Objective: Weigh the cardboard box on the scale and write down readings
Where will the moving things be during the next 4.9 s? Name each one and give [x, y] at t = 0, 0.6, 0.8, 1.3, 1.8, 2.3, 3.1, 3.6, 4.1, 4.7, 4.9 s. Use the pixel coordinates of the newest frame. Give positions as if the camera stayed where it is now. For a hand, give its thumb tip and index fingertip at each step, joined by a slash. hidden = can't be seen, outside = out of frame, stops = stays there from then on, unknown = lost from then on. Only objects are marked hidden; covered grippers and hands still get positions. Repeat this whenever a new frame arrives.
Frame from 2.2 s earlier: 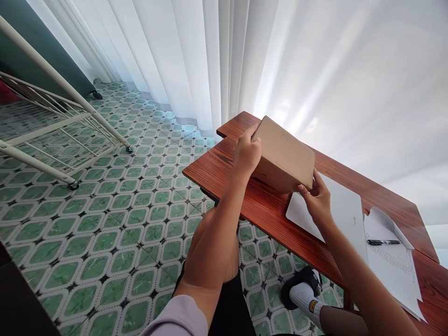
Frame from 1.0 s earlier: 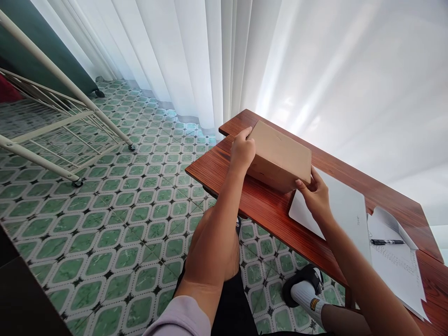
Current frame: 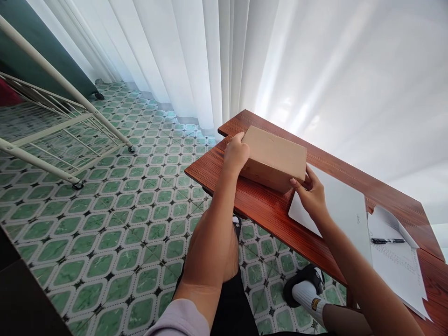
black pen: [388, 241] [388, 241] [388, 241] [388, 241] [388, 241] [388, 241] [376, 235] [366, 231] [373, 243] outside outside
left hand: [243, 147]/[244, 132] [239, 143]/[247, 122] [246, 138]/[259, 119] [284, 146]/[296, 136] [316, 195]/[332, 192] [340, 238]/[353, 239] [370, 289]/[375, 289] [414, 332]/[419, 331] [407, 319]/[421, 320] [405, 316]/[416, 316] [401, 313]/[414, 315]
right hand: [291, 179]/[302, 160] [291, 180]/[301, 159] [294, 185]/[305, 162] [330, 206]/[326, 200] [360, 237]/[350, 234] [381, 247]/[369, 242] [408, 248]/[396, 237] [397, 242]/[389, 233] [401, 239]/[390, 234] [446, 265]/[426, 266] [427, 260]/[426, 274]

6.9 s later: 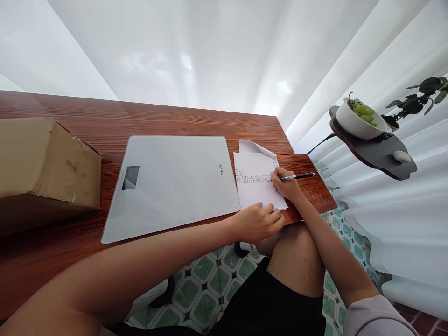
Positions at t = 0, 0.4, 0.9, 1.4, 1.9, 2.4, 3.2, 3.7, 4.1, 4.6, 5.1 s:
black pen: [293, 177] [294, 176] [302, 176] [273, 176] [262, 164] stops
left hand: [273, 226]/[277, 221] [272, 226]/[277, 221] [272, 226]/[276, 221] [270, 226]/[277, 220] [273, 226]/[279, 219] [276, 227]/[280, 221] [253, 239]/[247, 233] [85, 224]/[115, 218] outside unknown
right hand: [270, 173]/[277, 182] [271, 173]/[278, 182] [279, 165]/[283, 176] [275, 169]/[276, 162] [274, 169]/[273, 162] [283, 169]/[275, 169] [252, 204]/[255, 210] [243, 213]/[247, 218] [243, 201]/[242, 209] [256, 188]/[252, 196] [168, 183]/[159, 192]

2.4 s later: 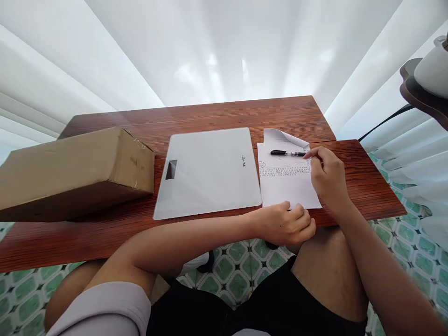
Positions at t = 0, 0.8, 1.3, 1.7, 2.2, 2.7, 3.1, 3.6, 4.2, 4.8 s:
brown cardboard box: [77, 175] [77, 175] [77, 175] [77, 175] [77, 175] [77, 175] [77, 175] [8, 198] [35, 192] [28, 193]
left hand: [303, 228]/[309, 222] [272, 238]/[266, 230] [127, 205]/[146, 203] [51, 215]/[61, 205] outside outside outside outside [1, 192]/[13, 174] outside/[11, 176]
right hand: [316, 160]/[304, 160] [273, 199]/[277, 206] [264, 208]/[267, 214] [264, 195]/[263, 204] [278, 182]/[274, 190] [188, 175]/[182, 183] [126, 155]/[128, 149] [90, 162]/[116, 146] [104, 166]/[122, 148] [99, 167]/[118, 147]

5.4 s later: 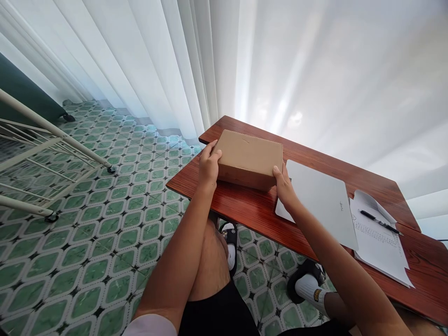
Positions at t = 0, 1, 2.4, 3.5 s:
brown cardboard box: [249, 160] [287, 157] [354, 186] [345, 192]
left hand: [219, 151]/[218, 141] [249, 149]/[253, 135] [319, 189]/[315, 174] [309, 196]/[308, 177]
right hand: [275, 165]/[275, 154] [295, 190]/[319, 161] [385, 216]/[396, 190] [383, 217]/[382, 198]

